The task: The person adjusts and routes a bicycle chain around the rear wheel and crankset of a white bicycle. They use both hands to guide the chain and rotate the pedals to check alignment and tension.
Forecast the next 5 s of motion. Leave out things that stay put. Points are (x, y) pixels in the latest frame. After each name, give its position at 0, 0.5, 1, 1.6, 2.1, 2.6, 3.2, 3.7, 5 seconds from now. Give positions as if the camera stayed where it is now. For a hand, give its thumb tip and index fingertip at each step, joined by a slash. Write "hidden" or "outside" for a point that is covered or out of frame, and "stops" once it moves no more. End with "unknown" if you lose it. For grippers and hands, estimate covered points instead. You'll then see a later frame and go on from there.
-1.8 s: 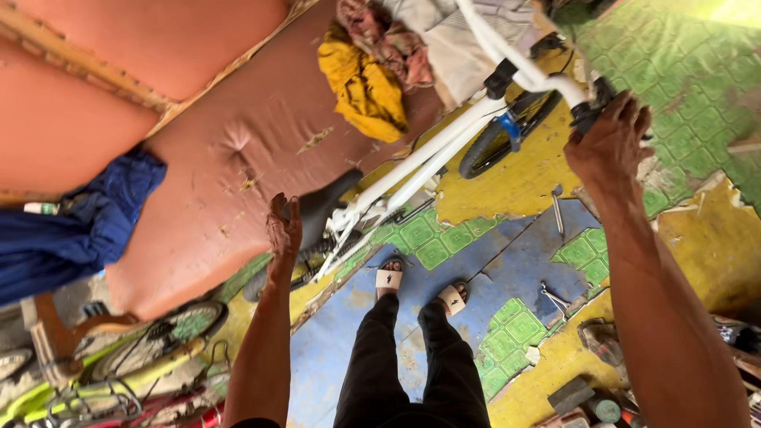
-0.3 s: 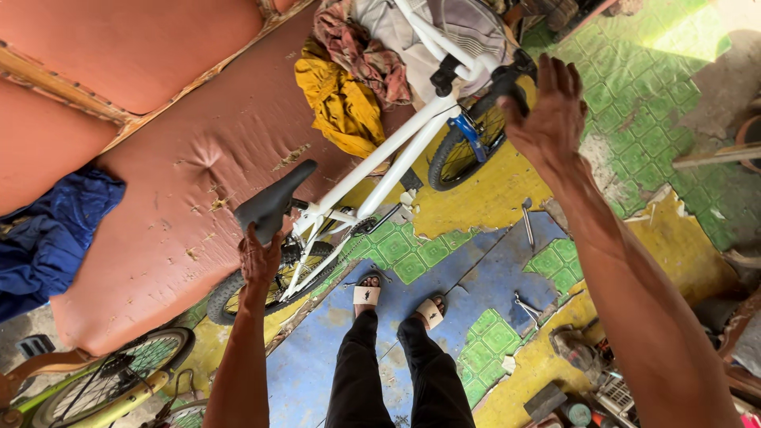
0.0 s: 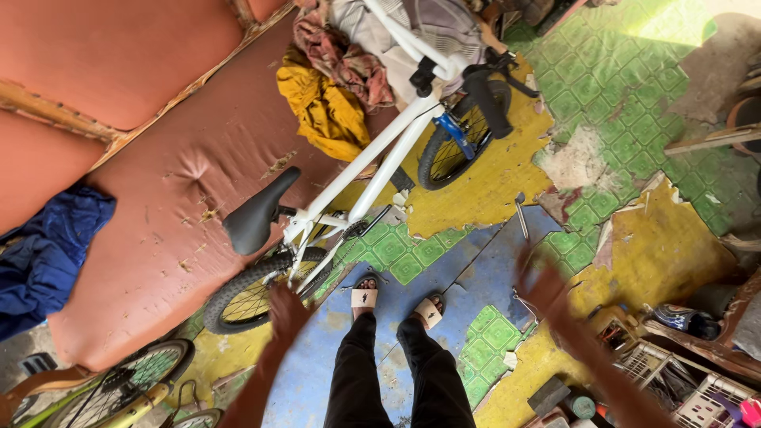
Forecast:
left hand: (320, 285)/(303, 272) outside outside outside (360, 357)/(355, 350) (290, 269)/(280, 270) (253, 268)/(240, 265) stops
right hand: (526, 265)/(529, 256) (486, 426)/(473, 393) outside/(468, 400) outside (442, 317)/(438, 306) (397, 216)/(393, 209) (411, 192)/(411, 186) (402, 202)/(402, 196) (407, 188)/(402, 182)

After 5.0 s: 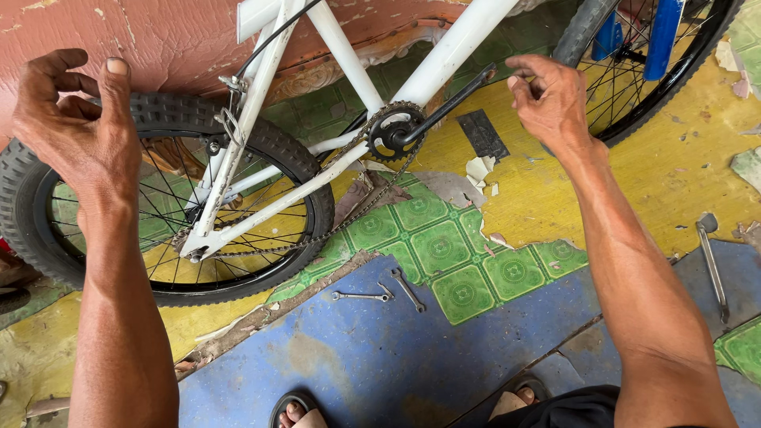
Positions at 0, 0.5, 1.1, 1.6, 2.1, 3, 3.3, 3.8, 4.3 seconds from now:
metal bicycle chain: (323, 234) (323, 234) (323, 234) (321, 239) (328, 234) (308, 240) (324, 232) (313, 226) (298, 217)
left hand: (116, 84)/(93, 67) (122, 85)/(99, 64) (111, 93)/(107, 99) (159, 226)/(175, 222) (162, 243)/(185, 231) (234, 271)/(226, 266) (237, 254)/(225, 263) (199, 265)/(201, 260) (170, 249)/(169, 252)
right hand: (516, 81)/(510, 63) (509, 83)/(495, 60) (454, 149)/(451, 135) (408, 175)/(408, 173) (407, 172)/(406, 172) (374, 146)/(368, 138) (365, 139)/(365, 132) (364, 127)/(370, 124) (380, 107)/(379, 103)

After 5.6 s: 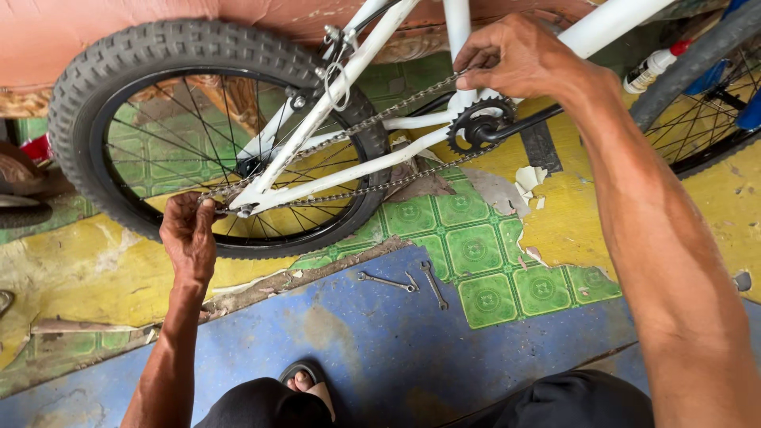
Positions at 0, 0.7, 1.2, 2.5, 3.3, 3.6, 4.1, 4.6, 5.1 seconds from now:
metal bicycle chain: (357, 193) (360, 191) (362, 193) (363, 210) (364, 207) (366, 206) (370, 200) (384, 190) (356, 215)
left hand: (208, 196)/(203, 193) (208, 198)/(203, 193) (216, 202)/(213, 201) (216, 210)/(215, 210) (213, 211)/(215, 211) (212, 210)/(216, 213) (214, 208)/(214, 206) (217, 204)/(220, 201) (230, 219)/(228, 214)
right hand: (462, 86)/(462, 67) (460, 90)/(461, 78) (465, 97)/(466, 82) (477, 99)/(486, 87) (478, 96)/(493, 89) (476, 98)/(489, 90) (481, 100)/(498, 91) (489, 93)/(501, 90) (481, 162)/(490, 173)

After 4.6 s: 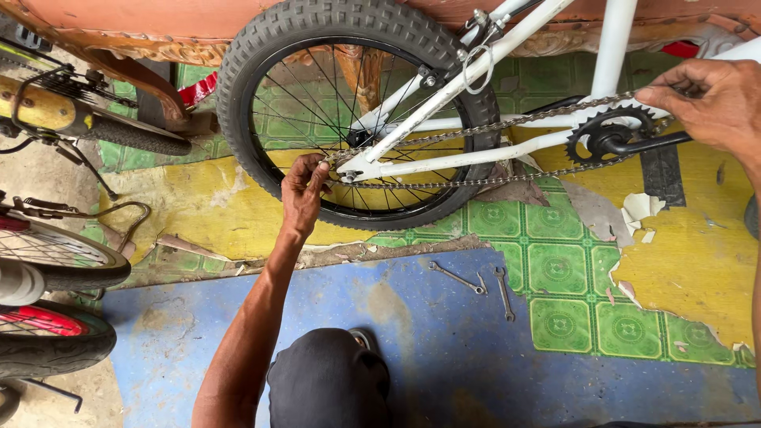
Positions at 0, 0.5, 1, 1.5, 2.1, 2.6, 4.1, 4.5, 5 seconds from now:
metal bicycle chain: (487, 181) (449, 202) (465, 204) (477, 183) (517, 160) (507, 174) (495, 192) (497, 191) (505, 173)
left hand: (325, 162)/(327, 160) (331, 179)/(330, 174) (438, 171)/(440, 152) (433, 149)/(436, 142) (426, 192)/(443, 171) (326, 158)/(332, 146) (327, 168)/(327, 152) (326, 163)/(326, 150) (321, 165)/(327, 154)
right hand: (638, 95)/(653, 93) (612, 169)/(619, 185) (583, 177)/(579, 179) (637, 150)/(630, 154) (691, 123)/(691, 124) (699, 131)/(704, 126) (663, 150)/(664, 163) (670, 149)/(671, 158) (712, 113)/(703, 125)

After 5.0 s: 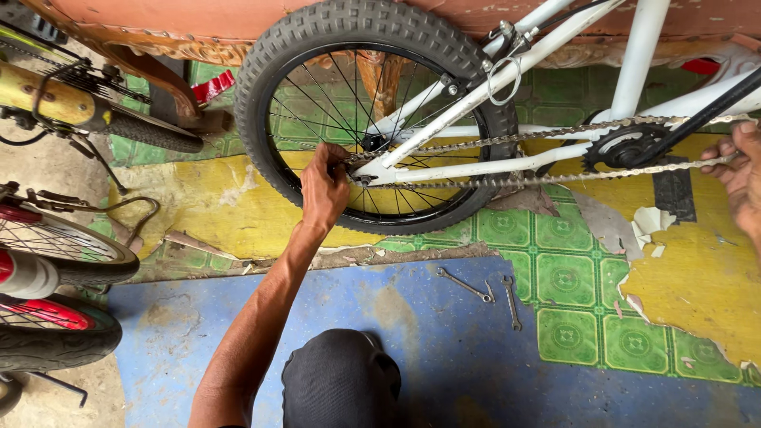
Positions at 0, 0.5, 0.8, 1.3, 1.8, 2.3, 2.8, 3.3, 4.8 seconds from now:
metal bicycle chain: (523, 181) (522, 185) (520, 186) (528, 184) (527, 184) (462, 158) (473, 189) (523, 189) (517, 187)
left hand: (336, 166)/(342, 155) (342, 157)/(344, 153) (342, 161)/(349, 151) (346, 161)/(344, 156) (330, 161)/(345, 145) (582, 180)/(626, 156) (609, 134)/(624, 121) (607, 121)/(622, 115) (604, 129)/(609, 120)
right hand: (738, 128)/(728, 140) (701, 108)/(700, 110) (694, 100)/(684, 105) (698, 111)/(670, 121) (725, 117)/(709, 124) (733, 111)/(739, 113) (717, 116)/(714, 117) (703, 131)/(702, 127) (672, 130)/(675, 121)

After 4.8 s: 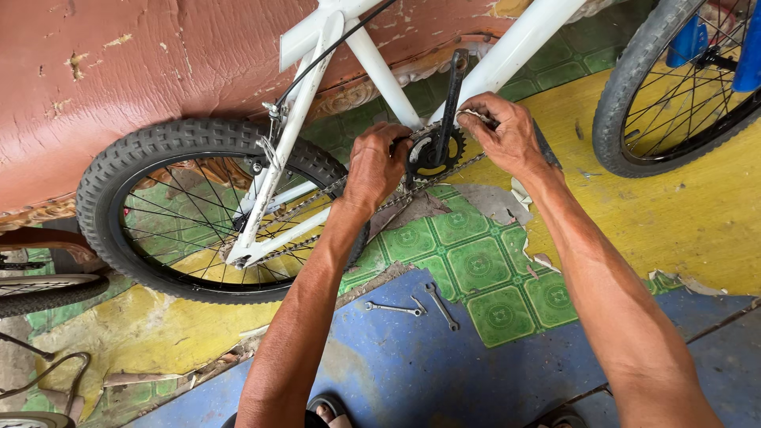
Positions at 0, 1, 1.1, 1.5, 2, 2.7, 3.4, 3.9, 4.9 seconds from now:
metal bicycle chain: (369, 214) (375, 217) (371, 219) (376, 217) (344, 230) (347, 226) (354, 221) (355, 219) (362, 216)
left hand: (406, 141)/(408, 133) (405, 136)/(410, 126) (404, 137)/(410, 127) (411, 141)/(415, 125) (442, 189)/(423, 119) (435, 199)/(420, 125) (438, 191)/(420, 126) (444, 188)/(418, 126) (446, 183)/(420, 125)
right hand: (462, 119)/(462, 111) (461, 113)/(464, 103) (463, 108)/(467, 98) (462, 116)/(465, 105) (469, 137)/(477, 122) (468, 162)/(473, 127) (474, 163)/(465, 120) (477, 160)/(469, 114) (487, 118)/(491, 105)

